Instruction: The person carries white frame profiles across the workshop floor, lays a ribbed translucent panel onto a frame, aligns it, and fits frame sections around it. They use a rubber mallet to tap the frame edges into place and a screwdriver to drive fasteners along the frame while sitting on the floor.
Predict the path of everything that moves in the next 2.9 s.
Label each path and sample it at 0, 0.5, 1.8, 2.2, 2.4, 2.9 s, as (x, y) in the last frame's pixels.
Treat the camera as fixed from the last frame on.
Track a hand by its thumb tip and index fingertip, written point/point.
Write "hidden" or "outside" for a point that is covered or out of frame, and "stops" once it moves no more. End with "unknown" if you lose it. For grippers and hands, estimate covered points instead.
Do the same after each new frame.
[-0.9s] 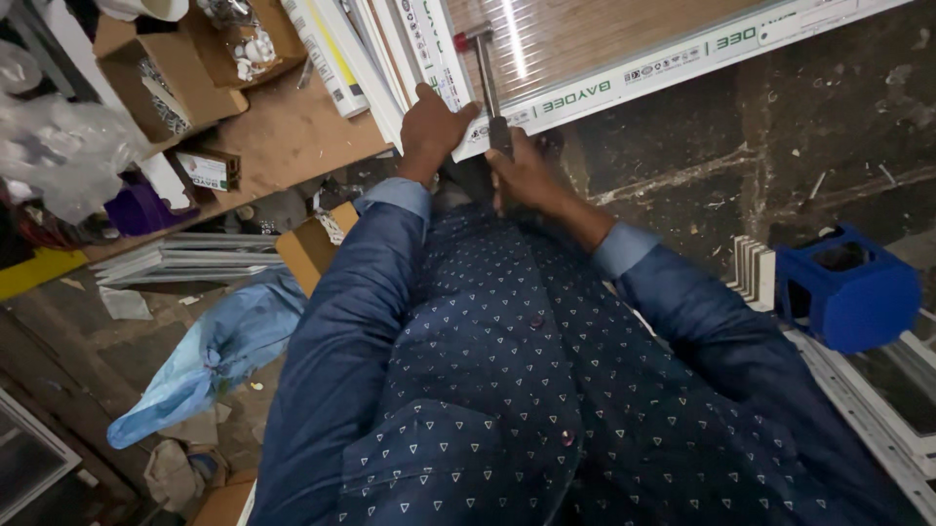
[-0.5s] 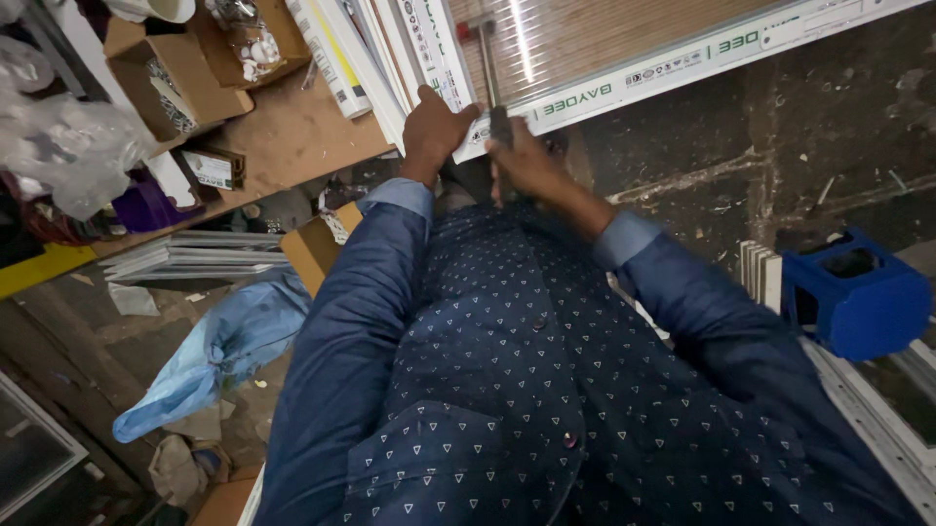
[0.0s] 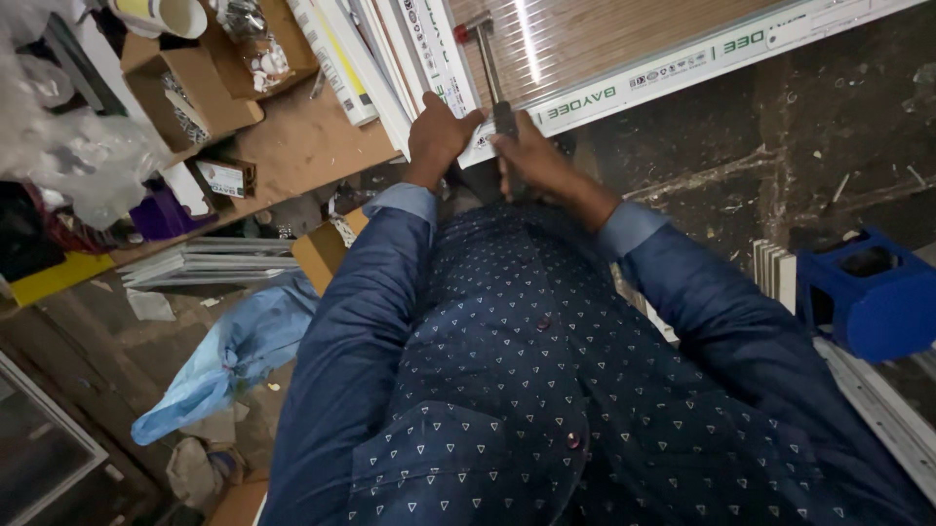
red-tipped mallet with black grip: (496, 86) (497, 70) (498, 71) (492, 66) (536, 24) (483, 41)
right hand: (503, 126)/(502, 113) (495, 113)/(500, 100) (501, 118)/(503, 108) (490, 115)/(496, 106) (518, 65)/(522, 66) (489, 72)/(495, 67)

